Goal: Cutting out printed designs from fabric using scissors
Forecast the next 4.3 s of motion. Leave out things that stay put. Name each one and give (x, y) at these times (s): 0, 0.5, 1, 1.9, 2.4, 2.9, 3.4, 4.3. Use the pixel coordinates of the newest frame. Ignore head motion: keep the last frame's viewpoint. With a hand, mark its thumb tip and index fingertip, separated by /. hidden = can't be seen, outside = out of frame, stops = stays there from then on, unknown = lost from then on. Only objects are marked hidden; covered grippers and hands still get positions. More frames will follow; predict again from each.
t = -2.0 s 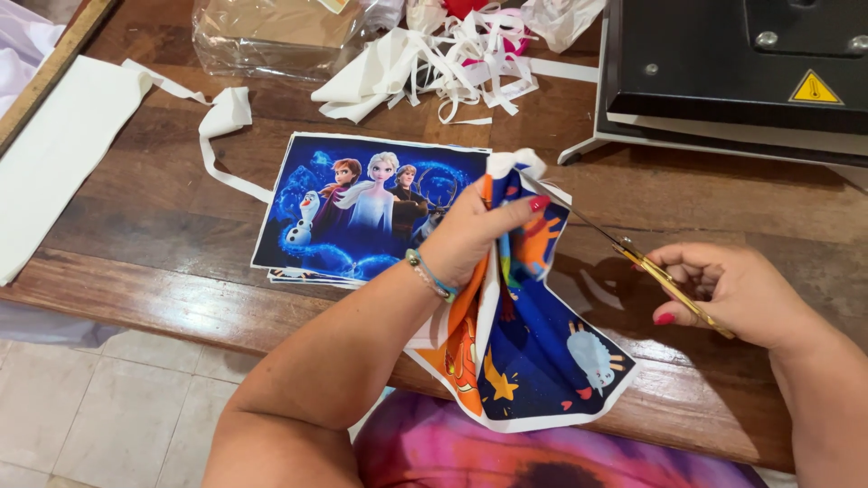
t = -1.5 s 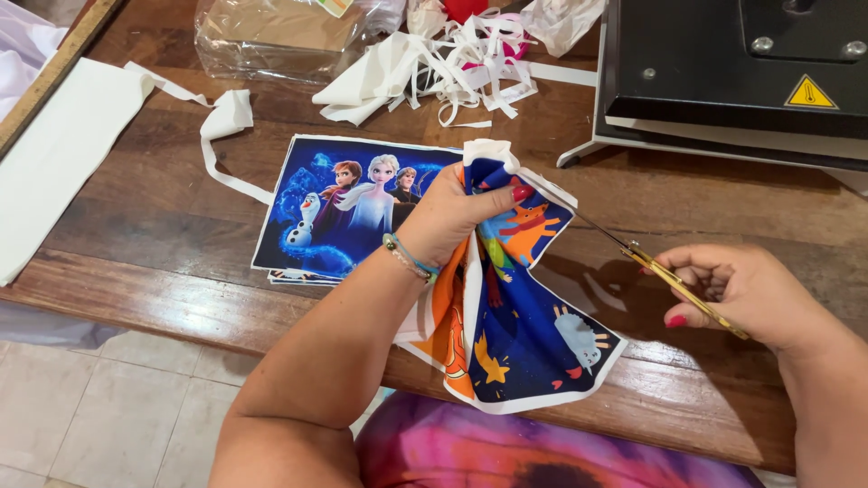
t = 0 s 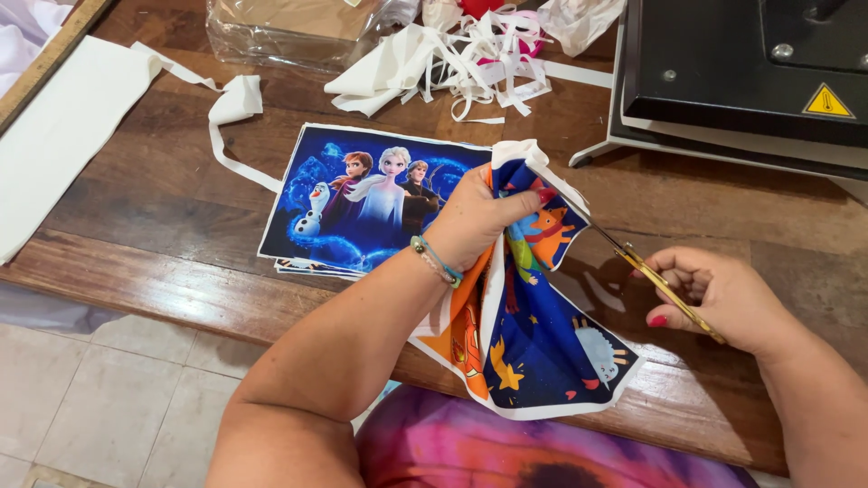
blue and orange printed fabric: (523, 301) (527, 309) (526, 307) (528, 309) (527, 311) (530, 315) (530, 314) (535, 321)
left hand: (544, 199)/(545, 188) (553, 208)/(559, 193) (553, 198)/(557, 183) (558, 199)/(561, 183) (555, 200)/(566, 181) (559, 205)/(567, 192) (558, 201)/(570, 187) (569, 214)/(581, 201)

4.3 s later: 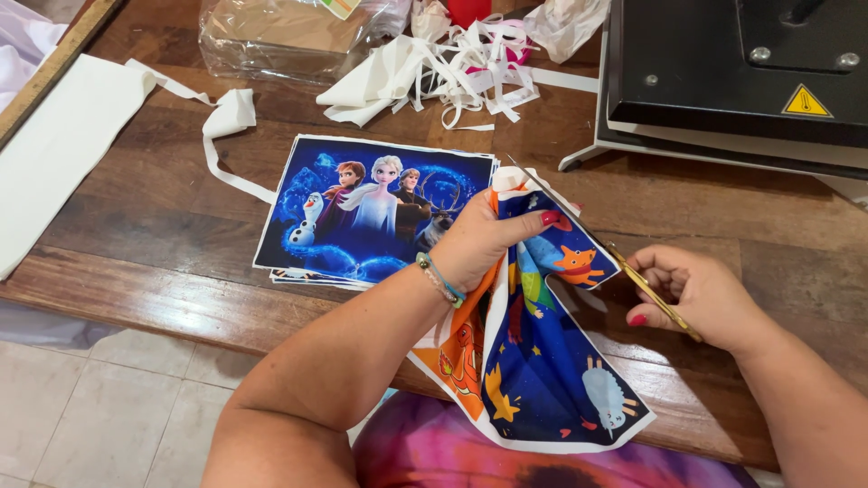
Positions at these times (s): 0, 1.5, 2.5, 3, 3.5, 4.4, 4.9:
blue and orange printed fabric: (526, 325) (499, 319) (501, 321) (500, 319) (501, 324) (503, 326) (499, 317)
left hand: (556, 219)/(568, 206) (535, 217)/(535, 201) (541, 224)/(544, 211) (535, 217)/(540, 199) (543, 225)/(547, 205) (548, 227)/(551, 206) (535, 206)/(537, 190)
right hand: (628, 323)/(627, 279) (648, 335)/(642, 284) (633, 332)/(631, 282) (641, 332)/(637, 282) (634, 330)/(632, 281) (631, 329)/(631, 279) (648, 327)/(644, 279)

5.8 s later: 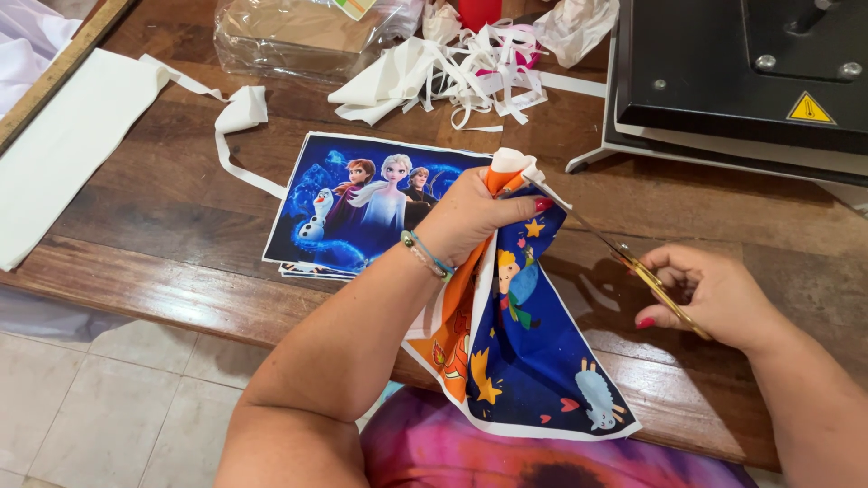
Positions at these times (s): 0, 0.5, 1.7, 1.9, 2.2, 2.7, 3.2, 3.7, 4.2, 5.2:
left hand: (547, 207)/(550, 189) (550, 204)/(547, 193) (552, 203)/(549, 195) (549, 204)/(551, 193) (551, 196)/(549, 193) (550, 209)/(552, 204) (564, 216)/(549, 221) (562, 214)/(554, 218) (550, 212)/(548, 202) (548, 236)/(550, 225)
right hand: (638, 324)/(640, 277) (634, 322)/(638, 278) (630, 323)/(631, 269) (628, 321)/(630, 264) (630, 318)/(631, 274) (623, 320)/(627, 270) (619, 322)/(623, 271) (629, 319)/(630, 274) (640, 326)/(637, 278) (640, 338)/(636, 285)

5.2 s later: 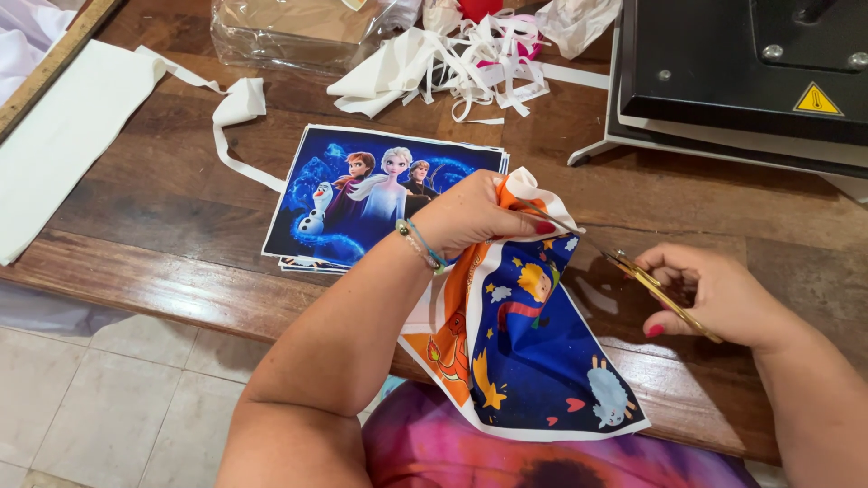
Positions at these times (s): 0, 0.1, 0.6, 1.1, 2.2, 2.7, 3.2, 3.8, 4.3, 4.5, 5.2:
gold-handled scissors: (621, 260) (621, 260) (612, 259) (615, 254) (612, 251) (607, 249) (617, 251) (617, 255) (615, 252) (609, 250) (608, 250)
left hand: (549, 231)/(551, 220) (545, 232)/(548, 220) (551, 232)/(557, 218) (553, 205)/(551, 206) (546, 217)/(556, 197) (551, 223)/(561, 205) (555, 219)/(553, 215) (549, 217)/(545, 214) (546, 215)/(551, 208) (549, 220)/(555, 215) (562, 229)/(558, 228)
right hand: (641, 334)/(638, 281) (641, 331)/(637, 283) (629, 331)/(627, 281) (631, 322)/(627, 278) (623, 320)/(626, 274) (618, 321)/(620, 270) (628, 319)/(632, 274) (633, 324)/(631, 270) (629, 324)/(630, 275) (621, 321)/(624, 271) (618, 319)/(620, 275)

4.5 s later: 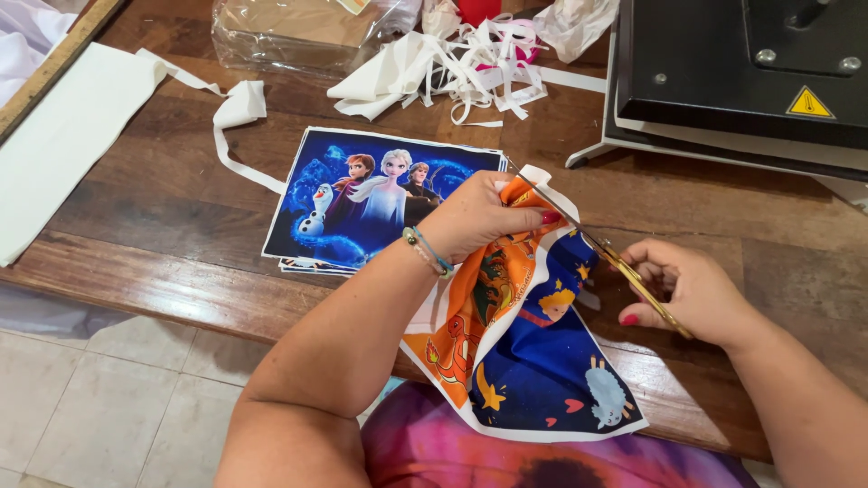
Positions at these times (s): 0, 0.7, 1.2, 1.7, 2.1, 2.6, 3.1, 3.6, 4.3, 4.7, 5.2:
left hand: (548, 221)/(554, 217) (561, 230)/(557, 229) (544, 199)/(542, 193) (549, 214)/(558, 206) (548, 210)/(555, 200) (557, 219)/(552, 214) (537, 203)/(520, 181) (537, 200)/(544, 186) (543, 209)/(534, 214) (541, 214)/(548, 207) (542, 214)/(556, 204)
right hand: (620, 321)/(623, 272) (616, 320)/(618, 276) (628, 319)/(629, 275) (628, 322)/(629, 270) (629, 319)/(629, 272) (624, 319)/(624, 274) (634, 320)/(632, 271) (640, 320)/(637, 273) (626, 323)/(627, 270) stops

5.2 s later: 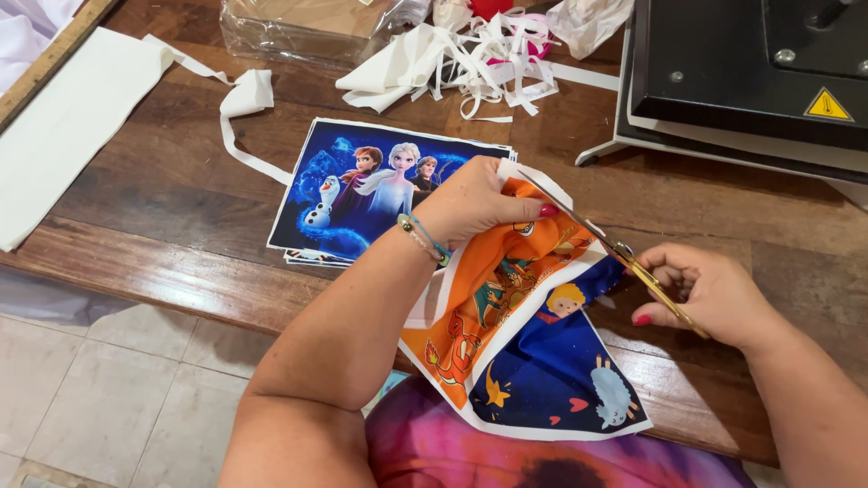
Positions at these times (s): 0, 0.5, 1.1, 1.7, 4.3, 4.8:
blue and orange printed fabric: (517, 312) (518, 313) (519, 313) (519, 316) (528, 327) (482, 312)
gold-handled scissors: (623, 252) (615, 251) (615, 251) (610, 250) (808, 246) (808, 246)
left hand: (551, 211)/(565, 201) (556, 220)/(567, 205) (557, 220)/(536, 227) (551, 212)/(548, 217) (398, 326)/(418, 284) (352, 253)/(356, 238)

